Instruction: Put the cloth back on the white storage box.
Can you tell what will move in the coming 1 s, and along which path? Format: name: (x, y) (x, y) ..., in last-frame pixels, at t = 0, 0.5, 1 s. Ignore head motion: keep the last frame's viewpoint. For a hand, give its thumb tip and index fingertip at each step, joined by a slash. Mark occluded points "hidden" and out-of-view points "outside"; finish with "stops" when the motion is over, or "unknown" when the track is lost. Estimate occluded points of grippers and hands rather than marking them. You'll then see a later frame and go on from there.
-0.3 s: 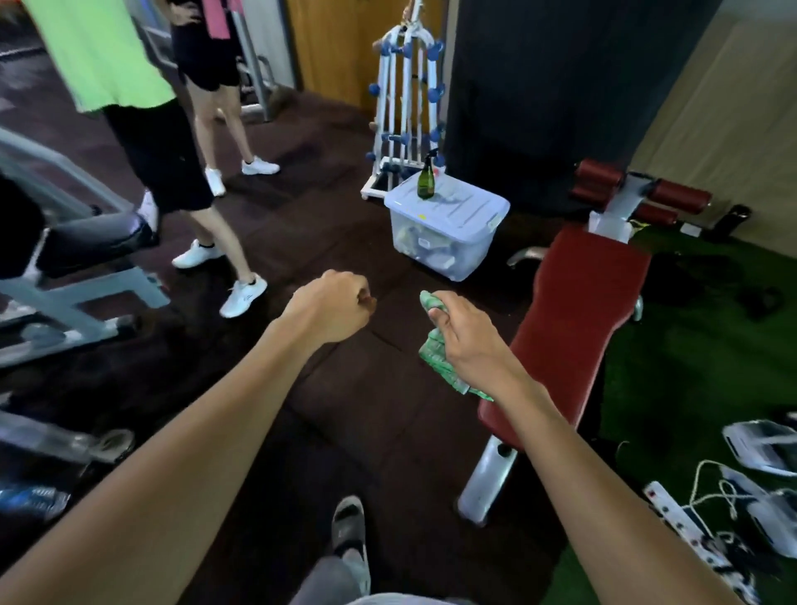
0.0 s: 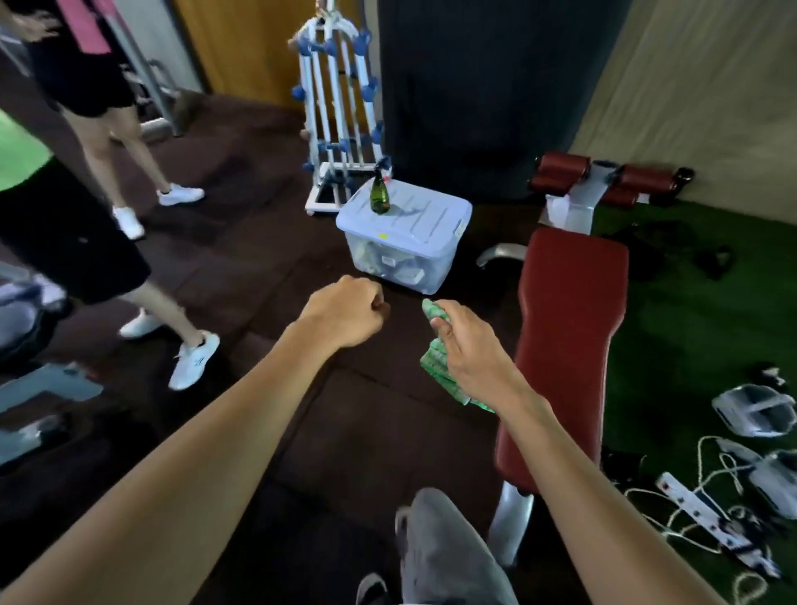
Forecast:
green patterned cloth: (441, 358) (420, 181) (410, 183)
left hand: (387, 306)/(382, 307) (379, 158)/(374, 166) (391, 170)/(392, 171)
right hand: (436, 320)/(431, 310) (419, 154)/(419, 153) (412, 171)/(417, 173)

